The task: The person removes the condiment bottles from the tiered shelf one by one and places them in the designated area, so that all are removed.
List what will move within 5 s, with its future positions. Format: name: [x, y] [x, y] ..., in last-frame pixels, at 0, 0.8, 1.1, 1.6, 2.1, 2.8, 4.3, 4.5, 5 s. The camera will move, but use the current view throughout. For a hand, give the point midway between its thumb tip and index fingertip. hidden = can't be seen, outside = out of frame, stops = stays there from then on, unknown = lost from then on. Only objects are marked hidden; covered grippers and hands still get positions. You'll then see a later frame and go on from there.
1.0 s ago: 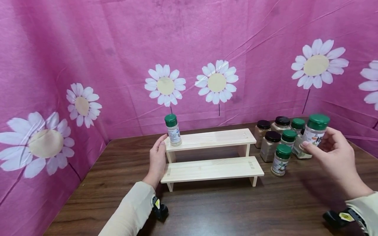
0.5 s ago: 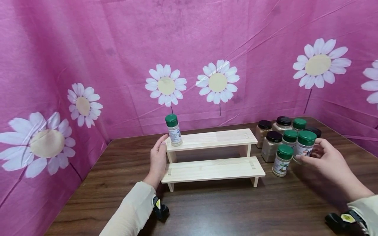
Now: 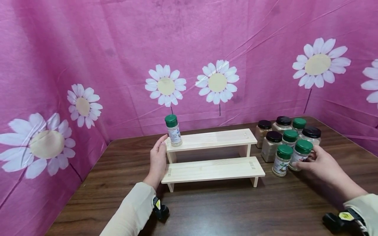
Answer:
green-capped spice bottle with blue and white label: [174, 130] [174, 130] [174, 130] [174, 130] [174, 130] [174, 130] [173, 130] [175, 130] [191, 128]
right hand: [302, 156] [303, 156] [305, 147] [297, 126] [258, 117] [205, 125] [176, 132] [178, 133] [193, 131]

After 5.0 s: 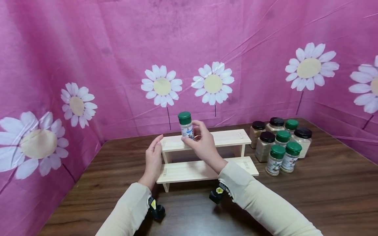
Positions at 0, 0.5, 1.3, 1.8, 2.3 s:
green-capped spice bottle with blue and white label: [187, 128] [212, 127] [273, 126] [321, 132] [313, 147]
right hand: [189, 131] [215, 129] [278, 128] [324, 137] [317, 151]

